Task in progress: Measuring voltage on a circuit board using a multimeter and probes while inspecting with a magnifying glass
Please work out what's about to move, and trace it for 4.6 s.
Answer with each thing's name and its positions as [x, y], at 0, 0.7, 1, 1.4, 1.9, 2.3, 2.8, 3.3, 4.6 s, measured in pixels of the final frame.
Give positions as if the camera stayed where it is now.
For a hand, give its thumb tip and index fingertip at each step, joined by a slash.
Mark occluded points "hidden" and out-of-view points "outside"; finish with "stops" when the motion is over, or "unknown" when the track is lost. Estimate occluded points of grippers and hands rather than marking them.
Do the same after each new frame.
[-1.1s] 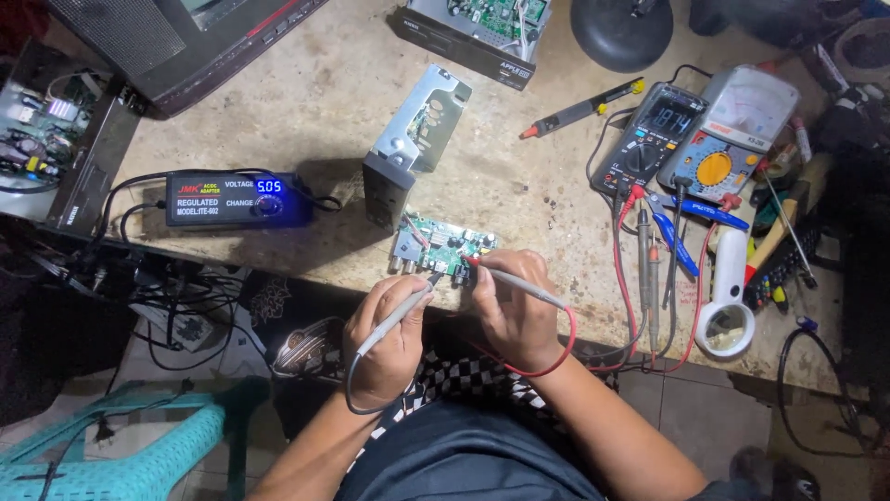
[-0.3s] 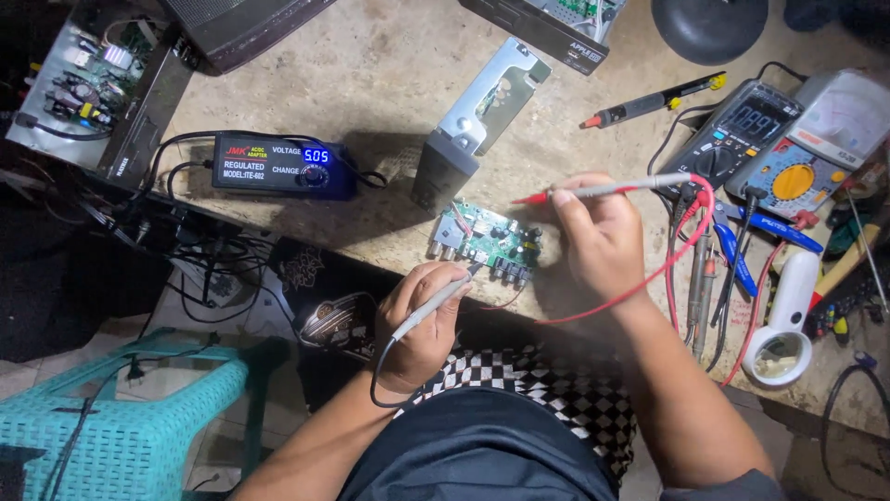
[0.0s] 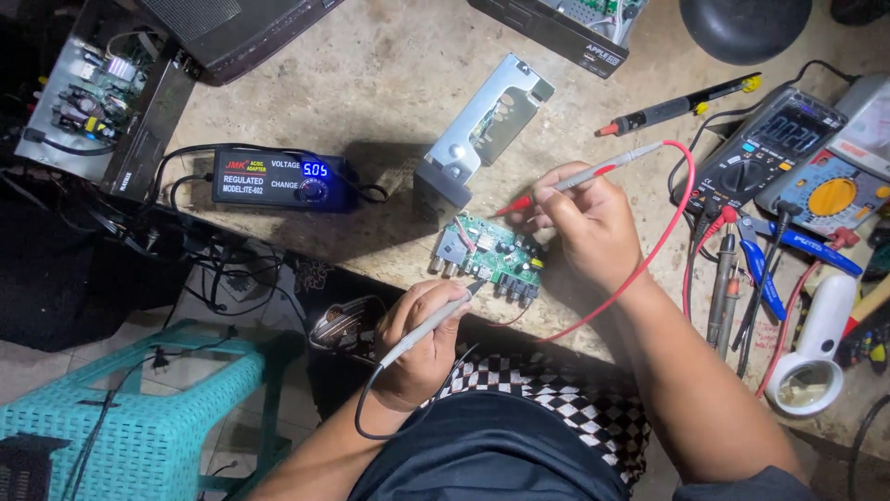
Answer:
right hand: [538, 192]/[535, 188] [540, 208]/[535, 202] stops

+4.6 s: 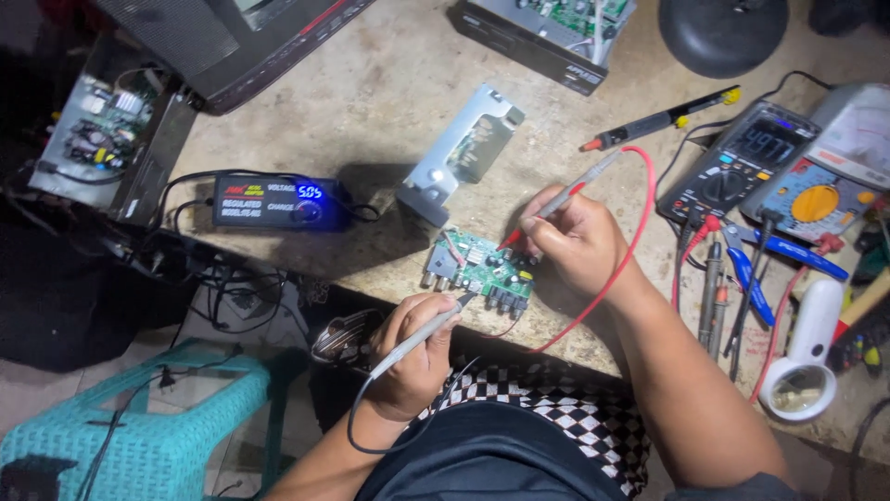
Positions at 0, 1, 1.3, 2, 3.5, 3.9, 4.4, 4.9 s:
grey multimeter probe with red tip and red lead: [559, 200] [559, 193] [537, 189] [534, 191] [530, 194] [531, 194] [532, 194] [602, 258]
grey multimeter probe with black tip and black lead: [421, 334] [419, 335] [419, 334] [418, 336] [418, 336] [420, 337] [419, 336] [404, 389]
left hand: [456, 314]/[453, 303] [456, 312]/[453, 303] [454, 312]/[452, 302] [454, 313]/[452, 302] [458, 313]/[453, 303] [459, 315]/[454, 304] [453, 319]/[450, 304] [435, 367]/[442, 353]
right hand: [527, 222]/[522, 221] [519, 213]/[513, 207] [500, 206]/[495, 204] [497, 211]/[494, 208] [499, 213]/[497, 213] [498, 213]/[495, 214] [497, 212]/[491, 221] [547, 270]/[528, 246]

